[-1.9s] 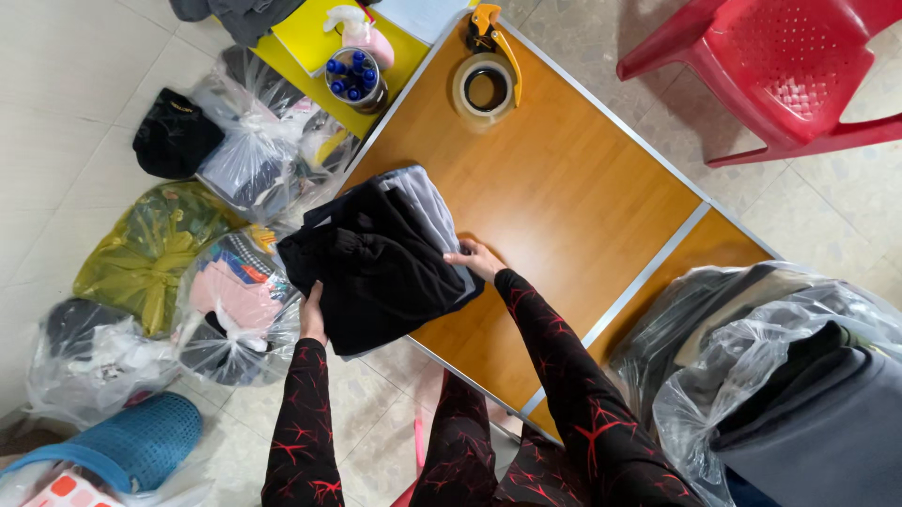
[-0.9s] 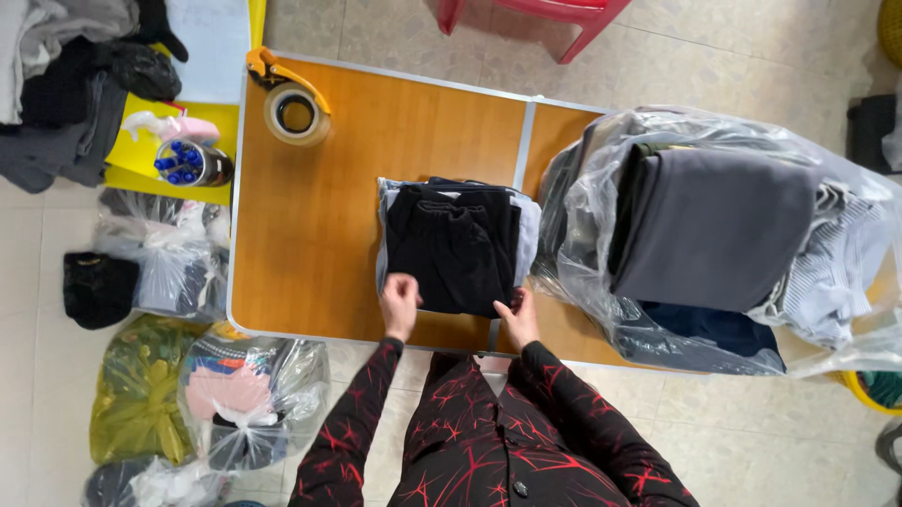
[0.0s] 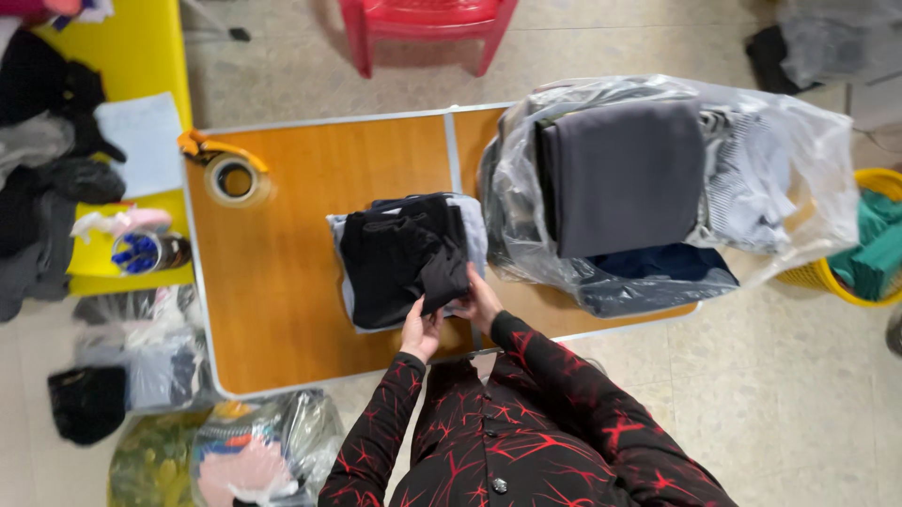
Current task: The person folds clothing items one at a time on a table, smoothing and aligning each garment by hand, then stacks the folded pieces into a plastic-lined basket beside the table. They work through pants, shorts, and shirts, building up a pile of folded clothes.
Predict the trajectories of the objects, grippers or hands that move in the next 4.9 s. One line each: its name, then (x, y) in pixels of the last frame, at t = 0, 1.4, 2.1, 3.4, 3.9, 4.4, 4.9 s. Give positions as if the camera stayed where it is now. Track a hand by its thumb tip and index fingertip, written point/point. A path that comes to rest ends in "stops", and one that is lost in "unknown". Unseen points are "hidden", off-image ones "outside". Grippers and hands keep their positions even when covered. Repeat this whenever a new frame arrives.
folded black pants: (404, 261) (639, 175) stops
folded lavender-gray and navy trousers: (472, 232) (472, 232) (472, 232) (416, 260) (413, 260) (411, 261) (454, 300)
left hand: (422, 280)/(429, 278) (594, 181)/(584, 149) (610, 200)/(613, 152) (437, 265)/(439, 269) (440, 304)/(444, 274) (408, 321)/(423, 320) (360, 303)/(401, 291)
right hand: (464, 249)/(441, 273) (687, 205)/(692, 168) (615, 207)/(632, 165) (473, 299)/(483, 276) (465, 267)/(459, 281) (436, 271)/(439, 276) (500, 314)/(495, 285)

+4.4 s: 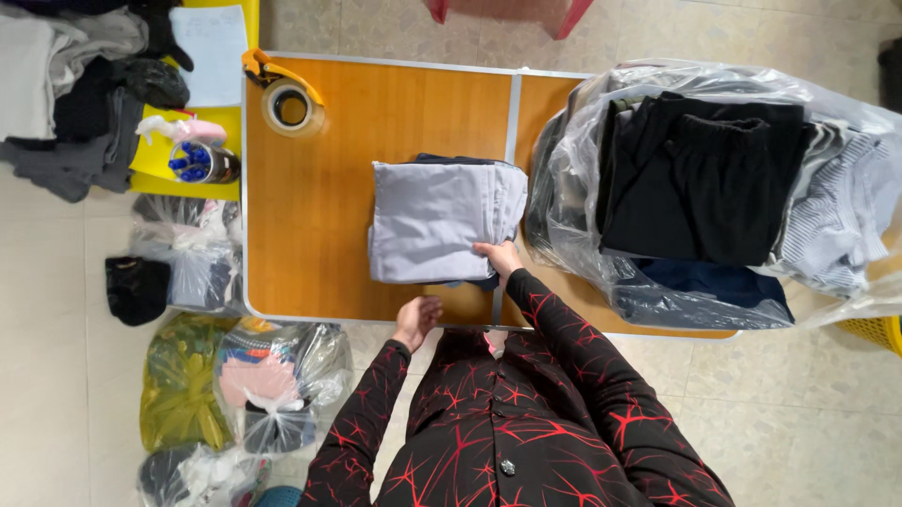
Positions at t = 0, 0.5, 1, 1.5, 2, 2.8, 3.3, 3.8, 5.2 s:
folded lavender-gray and navy trousers: (444, 221) (481, 270) (667, 247) (731, 196) (748, 197) (748, 197) (748, 197) (748, 197) hidden
folded blue denim jacket: hidden (460, 211) (460, 211) (460, 211) (460, 211) (460, 211) (456, 221) (444, 222) (750, 192)
left hand: (430, 280)/(445, 282) (386, 252)/(428, 249) (544, 257)/(550, 213) (646, 177)/(637, 154) (620, 175)/(611, 161) (492, 253)/(492, 213) (463, 285)/(462, 252) (434, 273)/(446, 264) (666, 198)/(650, 158)
right hand: (467, 237)/(469, 242) (522, 292)/(523, 263) (725, 292)/(718, 268) (764, 223)/(775, 197) (712, 240)/(742, 200) (562, 297)/(559, 278) (481, 232)/(505, 226) (457, 230)/(462, 224) (798, 236)/(807, 213)

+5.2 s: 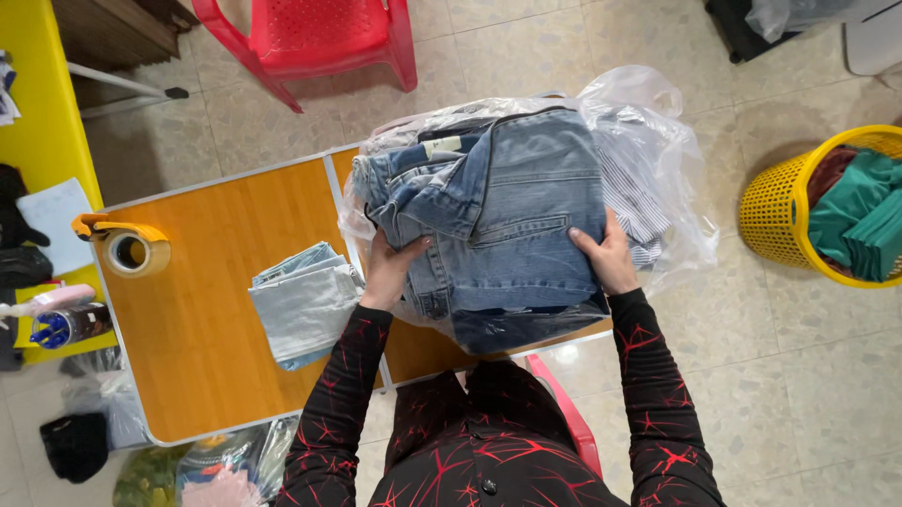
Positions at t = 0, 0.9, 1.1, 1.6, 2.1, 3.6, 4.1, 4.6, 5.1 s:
folded blue denim jacket: (493, 211) (385, 211) stops
folded pale gray denim shorts: (306, 310) (306, 310) (306, 310) (306, 310) (306, 310) (313, 336) (299, 359) (505, 227) (496, 231)
folded blue shorts with label: (296, 262) (296, 262) (296, 262) (296, 262) (296, 262) (287, 298) (266, 291) (487, 148) (482, 145)
left hand: (427, 239)/(406, 206) (481, 210)/(466, 170) (476, 212)/(460, 165) (478, 208)/(461, 162) (366, 301)/(345, 276) (291, 357)/(306, 355) (272, 407)/(275, 386) (446, 256)/(434, 225) (433, 230)/(423, 211)
right hand: (569, 231)/(579, 204) (487, 236)/(504, 185) (481, 238)/(492, 185) (486, 231)/(496, 181) (450, 287)/(441, 266) (354, 298)/(335, 316) (363, 353)/(369, 321) (577, 263)/(596, 241) (578, 262)/(594, 235)

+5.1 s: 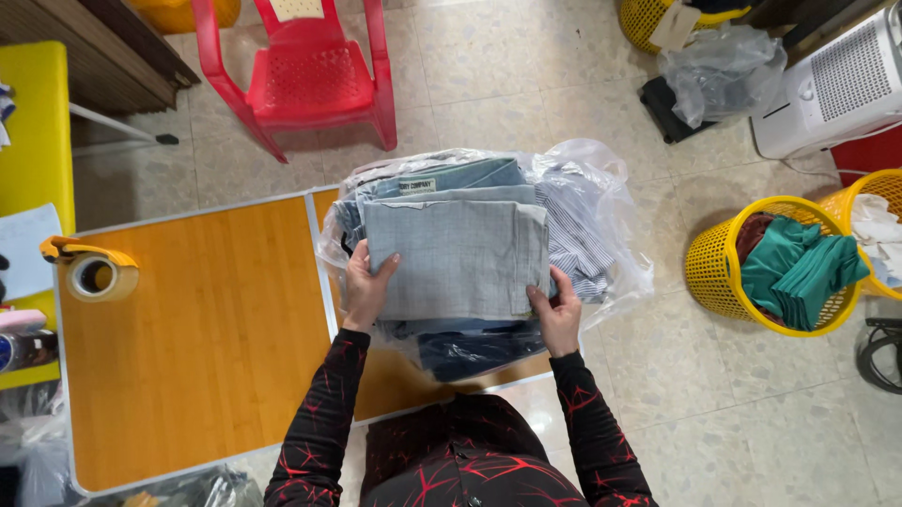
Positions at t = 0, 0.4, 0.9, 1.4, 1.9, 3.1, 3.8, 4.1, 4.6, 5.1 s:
folded pale gray denim shorts: (457, 259) (450, 260) (450, 260) (451, 262) (443, 262) (454, 258) (470, 258) (467, 297) (310, 393) (268, 394)
left hand: (399, 255)/(391, 238) (447, 252)/(440, 219) (462, 256)/(449, 218) (458, 256)/(445, 218) (457, 256)/(446, 218) (464, 252)/(453, 215) (402, 288)/(389, 281) (390, 318)/(389, 295) (283, 420)/(282, 399) (221, 417)/(212, 401)
right hand: (529, 288)/(544, 265) (496, 269)/(511, 234) (467, 271)/(479, 226) (505, 280)/(536, 250) (498, 293)/(503, 270) (517, 291)/(533, 272) (529, 278)/(526, 256) (527, 329)/(520, 284) (338, 377)/(329, 357) (286, 401)/(288, 381)

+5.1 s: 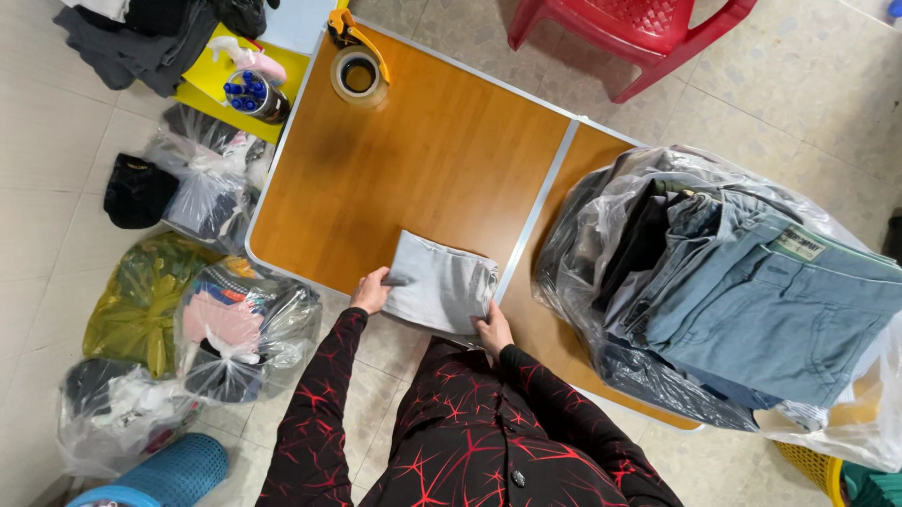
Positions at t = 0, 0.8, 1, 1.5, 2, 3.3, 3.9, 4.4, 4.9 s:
folded blue denim jacket: (691, 246) (691, 246) (691, 246) (691, 246) (691, 246) (691, 246) (691, 246) (691, 246) (756, 311)
folded blue shorts with label: (782, 310) (782, 310) (782, 310) (748, 310) (760, 313) (444, 278) stops
left hand: (399, 279)/(396, 258) (430, 298)/(441, 268) (528, 308)/(531, 290) (605, 335)/(599, 312) (657, 274)/(672, 294) (419, 270)/(413, 252) (456, 290)/(450, 256) (643, 365)/(681, 350) (631, 368)/(678, 336)
right hand: (465, 307)/(470, 289) (516, 336)/(523, 311) (578, 342)/(580, 325) (775, 380)/(812, 380) (817, 373)/(805, 369) (470, 279)/(475, 264) (478, 322)/(479, 288) (770, 380)/(806, 386) (771, 354)/(761, 348)

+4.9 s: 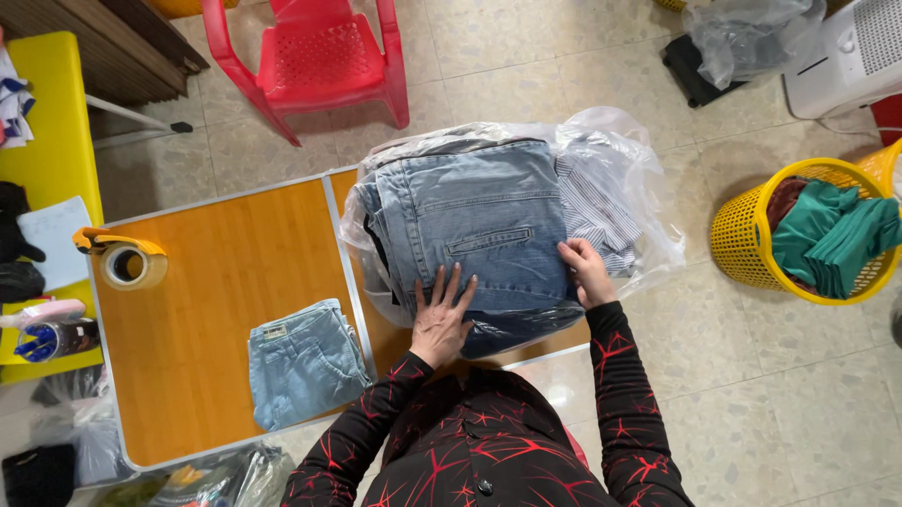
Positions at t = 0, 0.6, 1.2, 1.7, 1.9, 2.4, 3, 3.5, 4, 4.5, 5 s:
folded blue denim jacket: (472, 225) (469, 230) (298, 337) (292, 379) (291, 365) (255, 274) (271, 254) (283, 257) stops
left hand: (470, 327)/(474, 278) (472, 280)/(451, 249) (283, 343)/(318, 313) (221, 405)/(267, 372) (190, 417)/(242, 385) (193, 279)/(228, 285) (260, 302)/(222, 285) (285, 294)/(254, 277) (438, 326)/(426, 310) (430, 284)/(433, 278) (431, 299)/(430, 288)
right hand: (556, 236)/(556, 236) (525, 248)/(530, 224) (309, 443)/(279, 401) (381, 278)/(358, 291) (389, 269)/(358, 290) (307, 241)/(313, 240) (310, 260)/(313, 210) (331, 330)/(314, 315) (516, 301)/(524, 287) (555, 255)/(559, 248) (520, 303)/(491, 309)

